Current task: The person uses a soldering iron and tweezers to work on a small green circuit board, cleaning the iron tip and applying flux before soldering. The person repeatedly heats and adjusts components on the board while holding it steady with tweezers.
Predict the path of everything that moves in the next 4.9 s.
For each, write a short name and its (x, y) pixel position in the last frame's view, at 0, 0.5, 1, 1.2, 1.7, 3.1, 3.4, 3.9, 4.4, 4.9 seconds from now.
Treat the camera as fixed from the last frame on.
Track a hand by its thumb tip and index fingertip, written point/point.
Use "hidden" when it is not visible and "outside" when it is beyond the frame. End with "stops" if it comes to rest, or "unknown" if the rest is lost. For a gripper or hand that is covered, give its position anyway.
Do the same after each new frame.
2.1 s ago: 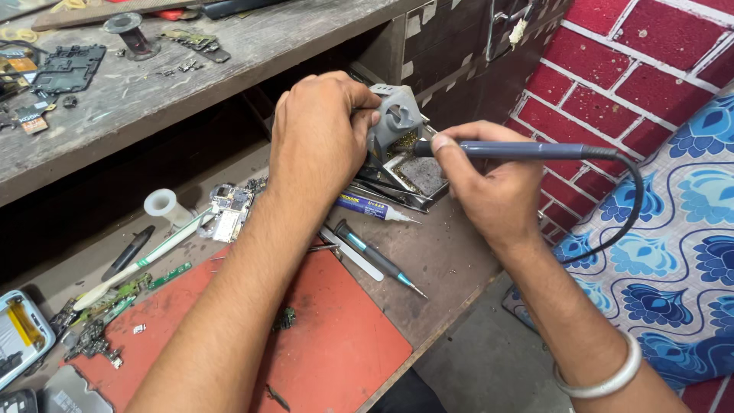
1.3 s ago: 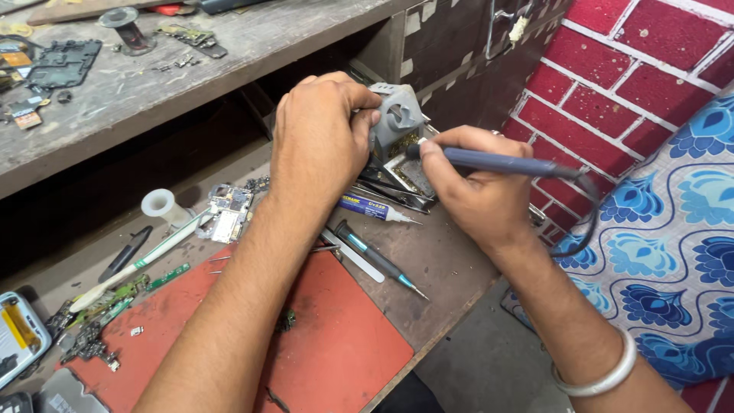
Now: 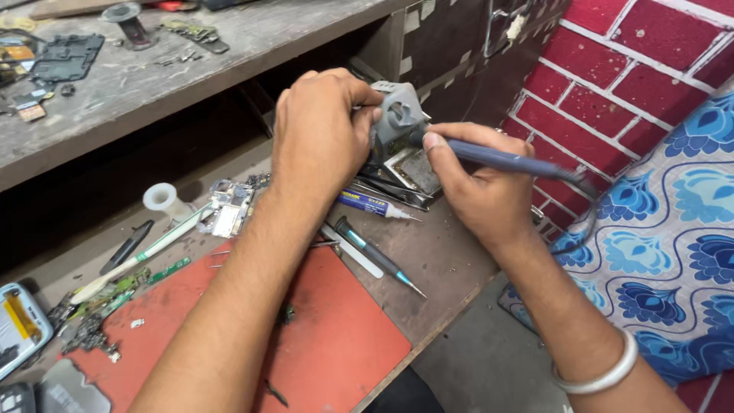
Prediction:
blue-handled soldering iron: (491, 157) (492, 151) (487, 161) (494, 157) (495, 151) (476, 195) (454, 209) (398, 255) (410, 249) (427, 234)
white plastic solder spool: (166, 202) (166, 202) (166, 202) (166, 202) (166, 202) (166, 202) (168, 207) (228, 219) (290, 216) (253, 212)
left hand: (375, 109)/(378, 98) (376, 105)/(377, 97) (376, 108)/(378, 97) (374, 107)/(376, 96) (378, 108)/(378, 100) (177, 206)/(168, 159) (172, 210)/(178, 186) (258, 214)/(229, 205) (289, 246)/(289, 187) (266, 238)/(264, 210)
right hand: (432, 136)/(430, 129) (428, 134)/(423, 135) (431, 141)/(431, 138) (438, 133)/(436, 128) (439, 136)/(430, 140) (423, 181)/(415, 172) (398, 189)/(382, 184) (303, 257)/(315, 208) (328, 240)/(340, 207) (377, 208)/(372, 166)

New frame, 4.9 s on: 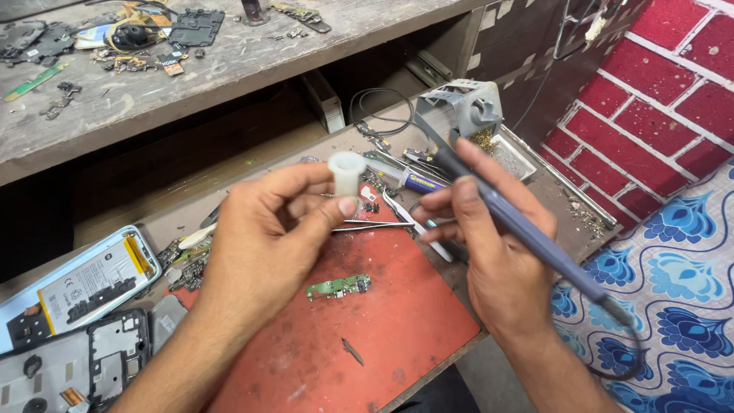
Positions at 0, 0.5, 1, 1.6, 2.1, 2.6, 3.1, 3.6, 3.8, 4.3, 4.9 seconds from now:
blue-handled soldering iron: (510, 218) (519, 223) (518, 227) (518, 227) (517, 227) (513, 231) (517, 235) (522, 236) stops
white plastic solder spool: (346, 178) (345, 169) (351, 175) (352, 178) (339, 166) (241, 159) (253, 165) stops
straight metal tweezers: (369, 225) (369, 225) (369, 225) (369, 225) (369, 225) (369, 225) (369, 225) (364, 227) (353, 223) (307, 186) (341, 256)
left hand: (352, 205)/(349, 179) (354, 198)/(350, 165) (358, 206)/(350, 172) (355, 208)/(347, 179) (341, 198)/(336, 165) (252, 168)/(236, 139) (263, 176)/(270, 139) (343, 233)/(336, 226) (327, 225)/(329, 222) (269, 202)/(275, 193) (343, 287)/(325, 267)
right hand: (465, 187)/(458, 148) (472, 202)/(461, 205) (467, 205)/(454, 203) (465, 205)/(452, 204) (466, 206)/(454, 204) (462, 211)/(451, 202) (466, 211)/(454, 198) (475, 208)/(461, 190) stops

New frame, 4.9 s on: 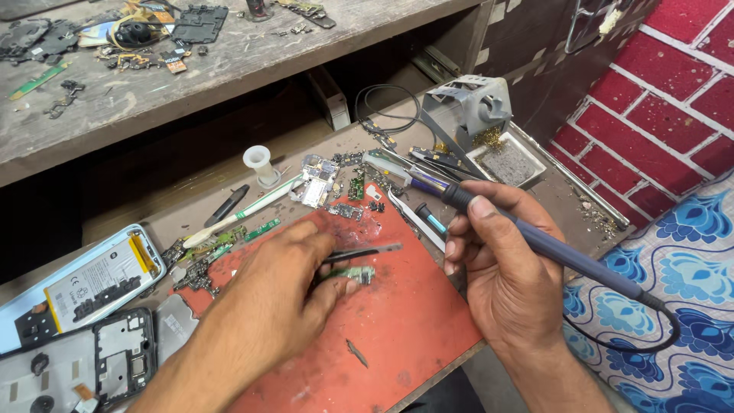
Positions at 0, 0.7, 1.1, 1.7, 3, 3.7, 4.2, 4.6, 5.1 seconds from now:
blue-handled soldering iron: (533, 236) (530, 236) (522, 236) (478, 257) (454, 288) (452, 291) (452, 295) stops
straight metal tweezers: (346, 255) (331, 230) (286, 165) (291, 216) (289, 216) stops
small green circuit board: (349, 275) (345, 239) stops
left hand: (349, 285)/(332, 265) (337, 257)/(339, 225) (303, 194)/(318, 177) (314, 234)/(311, 226) stops
right hand: (485, 206)/(470, 188) (484, 207)/(468, 190) (472, 211)/(458, 190) (402, 253)/(399, 242) (389, 277)/(386, 253) stops

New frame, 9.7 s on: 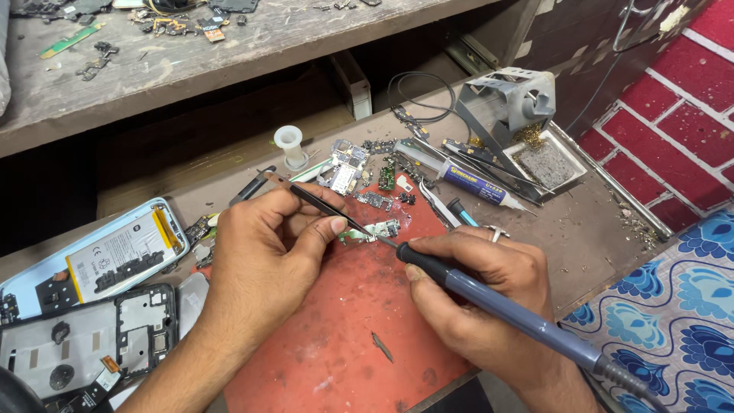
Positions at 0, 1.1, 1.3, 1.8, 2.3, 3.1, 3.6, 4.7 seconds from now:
blue-handled soldering iron: (484, 297) (482, 299) (482, 298) (487, 272) (528, 234) (509, 239) (504, 244) (501, 246)
right hand: (417, 271)/(416, 248) (415, 271)/(416, 247) (416, 270)/(414, 247) (415, 258)/(415, 242) (434, 221)/(433, 217) (418, 239)/(418, 233) (416, 244)/(416, 231) (414, 243)/(416, 230)

